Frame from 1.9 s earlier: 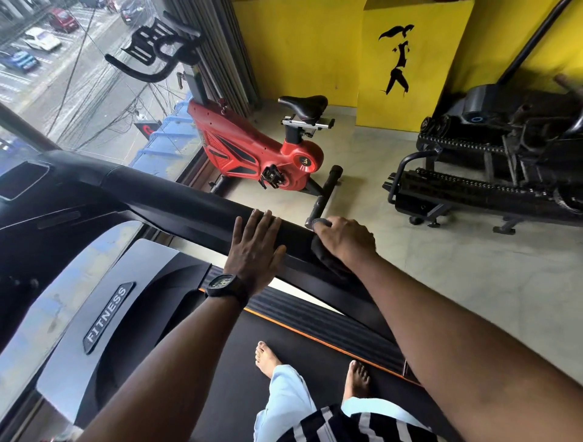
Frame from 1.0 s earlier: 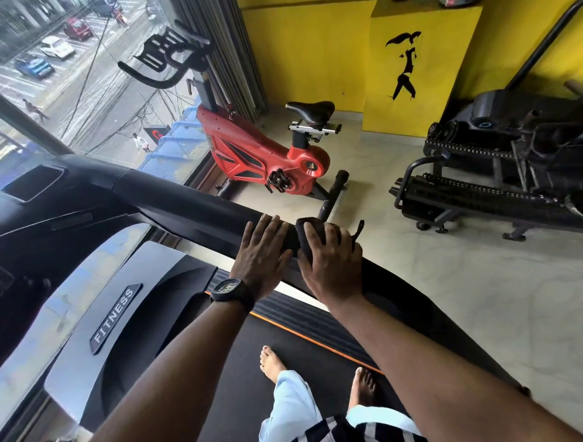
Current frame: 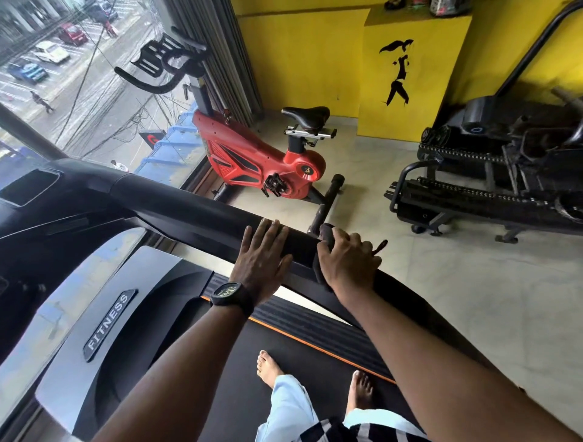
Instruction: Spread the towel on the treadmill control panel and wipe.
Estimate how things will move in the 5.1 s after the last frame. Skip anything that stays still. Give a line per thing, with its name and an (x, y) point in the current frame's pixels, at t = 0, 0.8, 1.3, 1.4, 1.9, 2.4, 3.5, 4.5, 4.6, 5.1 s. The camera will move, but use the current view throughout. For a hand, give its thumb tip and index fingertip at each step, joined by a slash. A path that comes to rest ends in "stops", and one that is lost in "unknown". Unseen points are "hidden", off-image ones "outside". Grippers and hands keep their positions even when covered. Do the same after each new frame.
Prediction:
dark folded towel: (328, 251) (330, 256) (336, 255) (335, 257) (325, 244) (307, 247) (133, 238) (149, 211) (151, 212) (172, 226)
left hand: (289, 254)/(284, 227) (292, 255)/(287, 228) (296, 257)/(290, 230) (296, 257)/(290, 230) (287, 252)/(282, 228) (272, 251)/(269, 223) (79, 241)/(77, 209) (105, 209)/(140, 185) (105, 212)/(140, 186) (116, 209)/(151, 188)
right hand: (325, 239)/(335, 231) (330, 242)/(335, 235) (336, 244)/(344, 239) (332, 251)/(340, 244) (317, 263)/(317, 237) (299, 279)/(290, 243) (123, 260)/(113, 224) (141, 200)/(171, 212) (144, 203)/(174, 214) (169, 217)/(192, 236)

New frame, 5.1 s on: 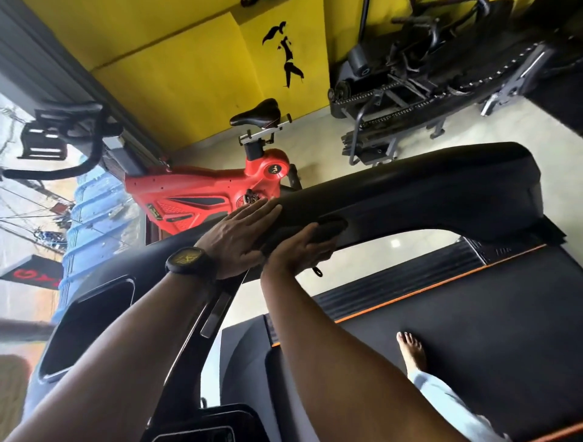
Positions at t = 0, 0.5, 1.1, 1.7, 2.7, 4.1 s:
dark folded towel: (312, 235) (306, 241) (310, 239) (312, 229) (306, 242) (343, 220)
left hand: (264, 249)/(278, 205) (275, 229)/(283, 199) (271, 228)/(281, 200) (272, 228)/(283, 200) (293, 227)/(299, 197) (307, 224)/(315, 192)
right hand: (313, 223)/(335, 231) (314, 238)/(324, 244) (319, 233)/(335, 233) (310, 225)/(334, 219) (325, 241)/(338, 242) (361, 215)/(376, 211)

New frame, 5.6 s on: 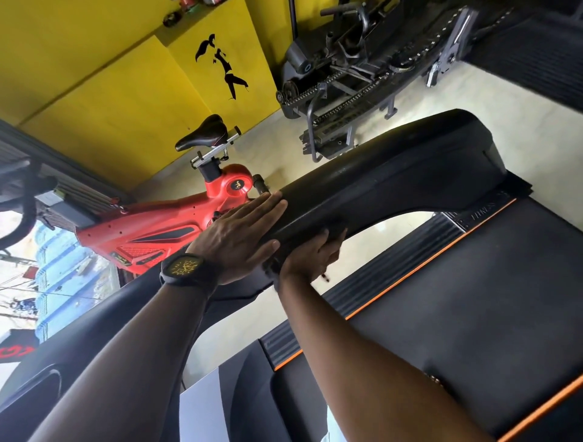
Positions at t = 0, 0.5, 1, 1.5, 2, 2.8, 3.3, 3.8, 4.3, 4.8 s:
dark folded towel: (305, 240) (301, 235) (318, 214) (321, 215) (317, 229) (327, 222) (320, 226) (334, 211) (330, 216) (334, 205)
left hand: (277, 238)/(279, 200) (273, 235)/(279, 200) (275, 236)/(280, 200) (275, 236)/(280, 201) (284, 226)/(289, 194) (293, 228)/(298, 191) stops
right hand: (326, 228)/(342, 223) (318, 224)/(339, 212) (324, 208)/(344, 193) (330, 207)/(353, 193) (336, 221)/(352, 214) (346, 210)/(361, 204) (332, 214)/(355, 204) (343, 204)/(363, 192) (342, 206)/(359, 197) (345, 197)/(361, 183)

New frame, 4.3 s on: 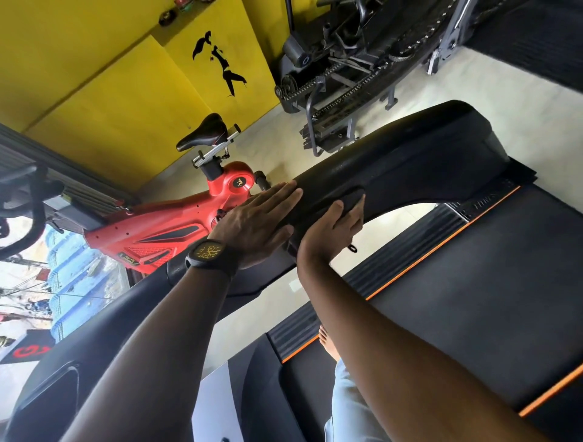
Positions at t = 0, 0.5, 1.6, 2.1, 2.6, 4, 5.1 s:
dark folded towel: (328, 212) (332, 201) (350, 198) (342, 202) (355, 189) (373, 176) (378, 171)
left hand: (291, 224)/(296, 188) (292, 225)/(296, 188) (317, 211)/(318, 176) (318, 209)/(319, 174) (320, 210)/(319, 175) (345, 186)/(349, 154) (346, 187)/(350, 152)
right hand: (339, 203)/(356, 192) (342, 193)/(358, 179) (364, 188)/(378, 177) (358, 192)/(374, 182) (366, 180)/(382, 166) (385, 167)/(399, 154) (390, 162)/(405, 148)

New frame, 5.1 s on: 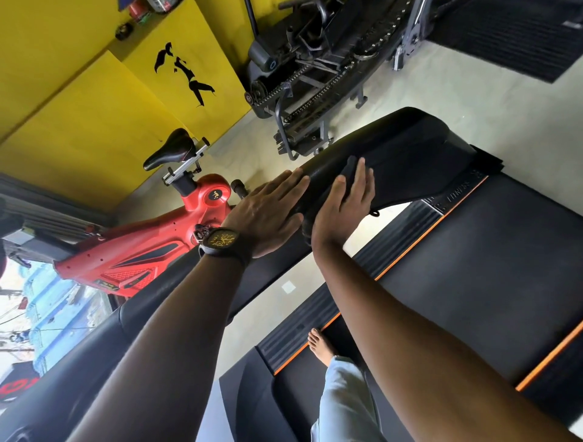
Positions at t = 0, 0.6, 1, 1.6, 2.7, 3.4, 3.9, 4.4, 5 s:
dark folded towel: (334, 189) (338, 196) (345, 182) (351, 191) (360, 180) (359, 186) (364, 171) (349, 214) (353, 195)
left hand: (301, 210)/(303, 173) (319, 196)/(321, 160) (318, 197)/(323, 160) (322, 196)/(325, 158) (330, 194)/(334, 150) (340, 182)/(347, 140) (339, 175)/(347, 137) (338, 178)/(347, 141) (338, 180)/(346, 142)
right hand: (344, 180)/(360, 163) (351, 188)/(366, 176) (356, 174)/(371, 159) (370, 173)/(383, 166) (373, 166)/(387, 156) (377, 172)/(391, 167) (370, 160)/(390, 148) (371, 194)/(373, 196) (364, 190)/(380, 180)

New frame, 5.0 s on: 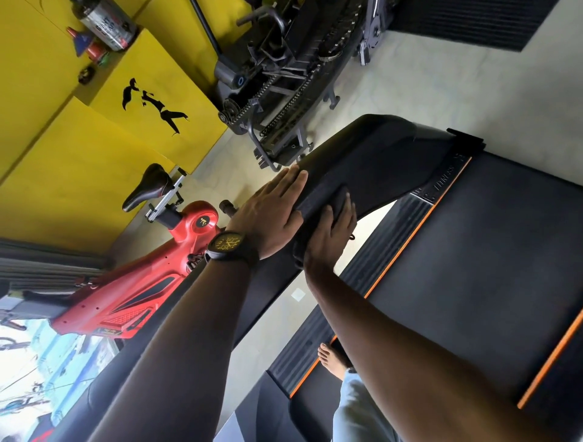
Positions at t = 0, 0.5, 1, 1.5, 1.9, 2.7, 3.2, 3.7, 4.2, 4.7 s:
dark folded towel: (322, 216) (328, 193) (337, 176) (358, 177) (366, 157) (368, 165) (352, 208) (363, 183) (383, 155) (381, 176)
left hand: (300, 207)/(302, 166) (299, 206)/(303, 167) (308, 195)/(314, 154) (326, 182)/(333, 142) (329, 182)/(334, 141) (334, 175)/(343, 136) (334, 174)/(344, 134) (335, 173)/(344, 133) (334, 173)/(344, 134) (340, 170)/(344, 134)
right hand: (332, 210)/(348, 195) (331, 190)/(345, 177) (340, 171)/(355, 154) (369, 162)/(382, 155) (371, 146)/(383, 133) (378, 155)/(387, 143) (370, 185)/(370, 186) (371, 173)/(382, 163) (394, 145)/(402, 138) (403, 149)/(406, 150)

